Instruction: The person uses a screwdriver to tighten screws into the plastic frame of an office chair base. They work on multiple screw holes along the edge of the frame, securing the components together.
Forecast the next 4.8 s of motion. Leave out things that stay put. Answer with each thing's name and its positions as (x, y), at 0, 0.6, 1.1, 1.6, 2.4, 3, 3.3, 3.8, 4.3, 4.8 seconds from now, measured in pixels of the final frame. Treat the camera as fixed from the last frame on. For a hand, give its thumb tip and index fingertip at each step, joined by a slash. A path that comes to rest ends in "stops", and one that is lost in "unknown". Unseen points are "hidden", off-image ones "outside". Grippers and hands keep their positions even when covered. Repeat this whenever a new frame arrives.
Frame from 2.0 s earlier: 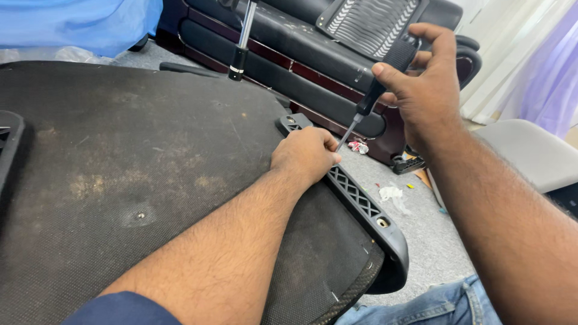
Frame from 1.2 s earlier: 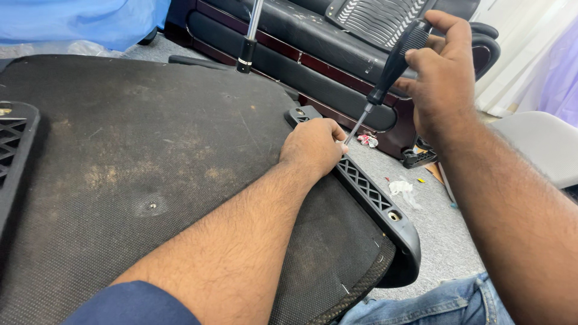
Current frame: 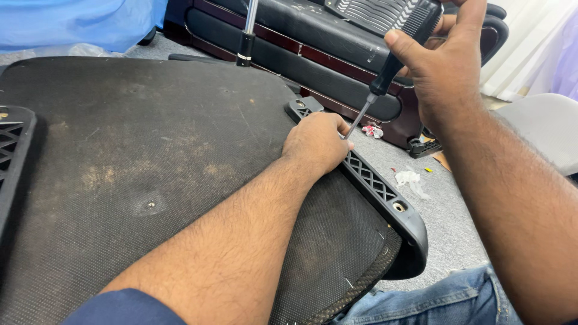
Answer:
left hand: (350, 146)/(344, 139) (351, 145)/(345, 138) (352, 145)/(345, 137) (356, 144)/(351, 137) (356, 142)/(350, 139) (360, 141)/(355, 134) (361, 143)/(354, 135) (358, 142)/(346, 132) (362, 156)/(340, 97) (360, 148)/(348, 134)
right hand: (394, 35)/outside (410, 38)/(431, 2) (398, 36)/(428, 1) (387, 41)/(397, 32) (388, 46)/(395, 20) (387, 62)/(385, 59) (390, 62)/(394, 56) (393, 65)/(390, 67) (391, 64)/(393, 61) (396, 59)/(384, 63)

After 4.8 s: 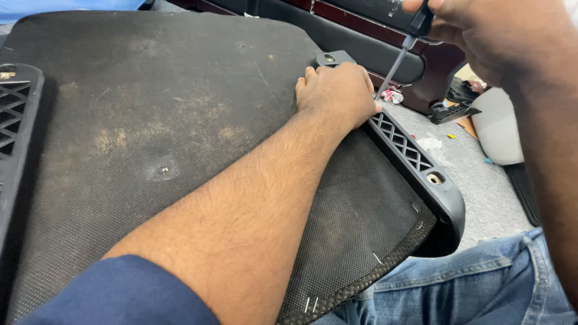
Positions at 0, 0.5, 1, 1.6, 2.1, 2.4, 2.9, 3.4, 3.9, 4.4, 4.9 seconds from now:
black-handled screwdriver: (418, 24) (431, 23) (425, 20) (426, 9) (422, 3) (427, 6) (428, 19) (419, 16) (417, 22) (420, 23) (420, 26)
left hand: (381, 112)/(367, 96) (387, 107)/(378, 102) (379, 102)/(377, 98) (375, 97)/(378, 95) (370, 99)/(372, 97) (368, 103)/(367, 103) (380, 108)/(370, 104) (382, 104)/(370, 108) (382, 103)/(372, 107) (378, 105)/(374, 104) (376, 105)/(375, 103)
right hand: outside/(415, 5) (442, 8)/(440, 10) (438, 25)/(438, 4) outside outside (423, 1)/outside outside outside outside (431, 1)/outside (421, 3)/outside

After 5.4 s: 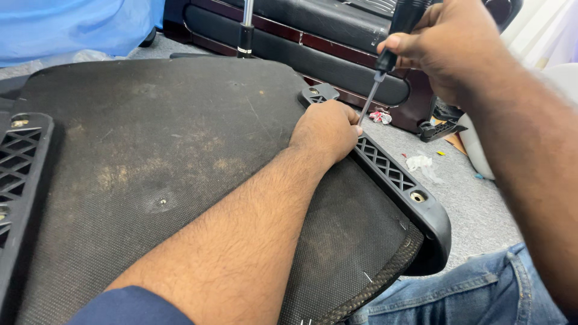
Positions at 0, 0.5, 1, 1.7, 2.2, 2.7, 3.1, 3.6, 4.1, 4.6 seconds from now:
black-handled screwdriver: (388, 58) (388, 54) (392, 54) (385, 49) (391, 55) (392, 60) (391, 57) (396, 57) (377, 54) (392, 57)
right hand: (384, 41)/(388, 35) (391, 15)/(387, 11) (387, 20)/outside (395, 21)/outside (394, 44)/outside (386, 46)/outside (393, 30)/outside (401, 28)/outside (373, 32)/outside (390, 29)/outside

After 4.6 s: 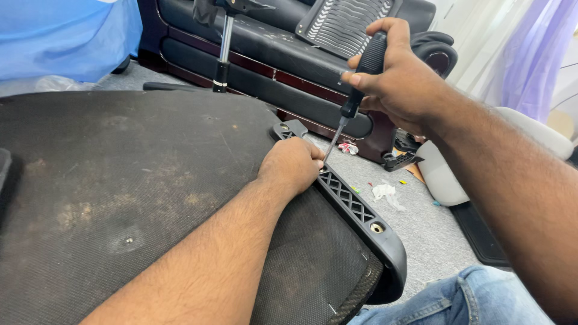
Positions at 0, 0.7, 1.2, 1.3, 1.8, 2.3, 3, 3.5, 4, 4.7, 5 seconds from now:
right hand: (351, 76)/(370, 29) (341, 79)/(367, 32) (360, 67)/(368, 33) (362, 61)/(372, 35) (361, 28)/(383, 40) (365, 45)/(365, 15) (348, 88)/(368, 23) (356, 83)/(366, 19) (365, 79)/(363, 25) (354, 72)/(359, 26) (363, 70)/(369, 24)

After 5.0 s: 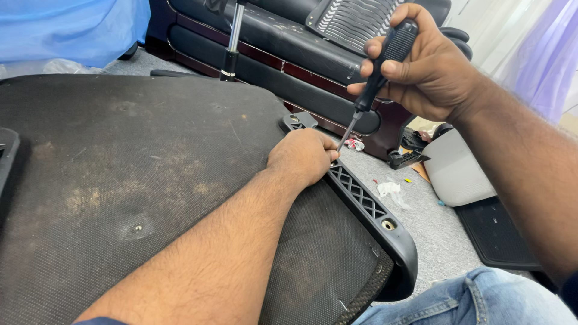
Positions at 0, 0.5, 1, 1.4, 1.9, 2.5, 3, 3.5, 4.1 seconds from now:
right hand: (383, 62)/(391, 13) (348, 60)/(380, 10) (376, 53)/(383, 5) (373, 78)/(388, 10) (363, 79)/(394, 12) (376, 69)/(380, 11) (371, 74)/(360, 62) (360, 72)/(369, 63) (371, 56)/(364, 44)

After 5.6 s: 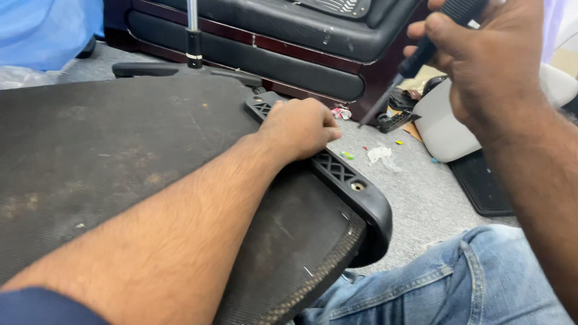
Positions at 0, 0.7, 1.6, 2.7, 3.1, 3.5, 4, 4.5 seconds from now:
black-handled screwdriver: (414, 63) (411, 94) (416, 130) (475, 188) (470, 192) (469, 222) (478, 216) (468, 237)
long brass-coloured screw: hidden hidden hidden (423, 167) (404, 171) (397, 202) (410, 197) (390, 222)
left hand: (338, 138)/(334, 137) (385, 118)/(371, 114) (382, 135)/(371, 135) (356, 160)/(353, 153) (347, 215)/(356, 197) (356, 228)/(365, 186) (341, 245)/(365, 187) (353, 250)/(372, 195)
right hand: (425, 20)/outside (414, 78)/(420, 41) (402, 144)/(404, 142) (427, 165)/(427, 166) (408, 162)/(411, 166) (410, 193)/(412, 189) (425, 190)/(429, 183) (410, 219)/(413, 207)

